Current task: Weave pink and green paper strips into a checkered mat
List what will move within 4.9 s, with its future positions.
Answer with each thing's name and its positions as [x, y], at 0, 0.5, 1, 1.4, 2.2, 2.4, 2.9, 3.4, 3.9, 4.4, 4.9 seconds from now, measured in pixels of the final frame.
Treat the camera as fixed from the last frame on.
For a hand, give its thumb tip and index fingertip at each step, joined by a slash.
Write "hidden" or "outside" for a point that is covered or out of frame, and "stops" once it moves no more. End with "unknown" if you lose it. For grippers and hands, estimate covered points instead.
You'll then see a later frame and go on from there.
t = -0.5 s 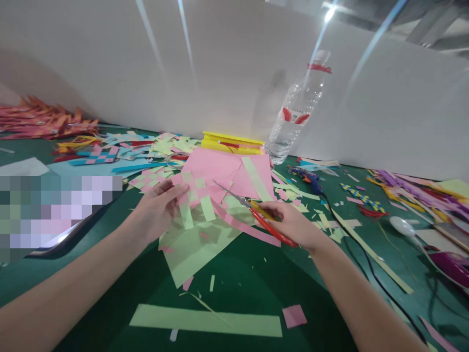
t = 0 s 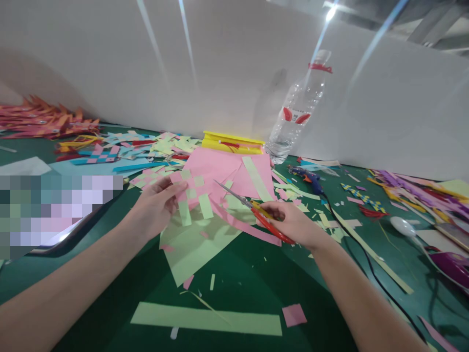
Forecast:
red and yellow handled scissors: [256, 210] [252, 215] [247, 221] [247, 222] [245, 224] [245, 224] [243, 229] [243, 231] [263, 194] [278, 189] [270, 195]
pink and green woven paper mat: [191, 190] [188, 187] [192, 189] [193, 189] [195, 187] [196, 187] [198, 189] [200, 190] [199, 204] [201, 208] [200, 215]
right hand: [256, 221]/[251, 215] [257, 228]/[252, 210] [253, 235]/[248, 215] [254, 233]/[247, 214] [255, 236]/[248, 221] [253, 236]/[247, 217] [250, 241]/[242, 221] [253, 241]/[244, 226] [259, 210]/[256, 201] [270, 194]/[273, 191] [264, 201]/[271, 190]

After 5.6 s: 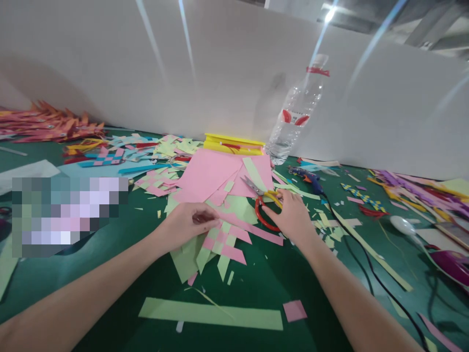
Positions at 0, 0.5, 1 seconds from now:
left hand: [221, 223]/[220, 223] [210, 206]/[214, 205] [213, 192]/[220, 193]
right hand: [264, 205]/[273, 192] [260, 207]/[257, 201] [260, 208]/[257, 212]

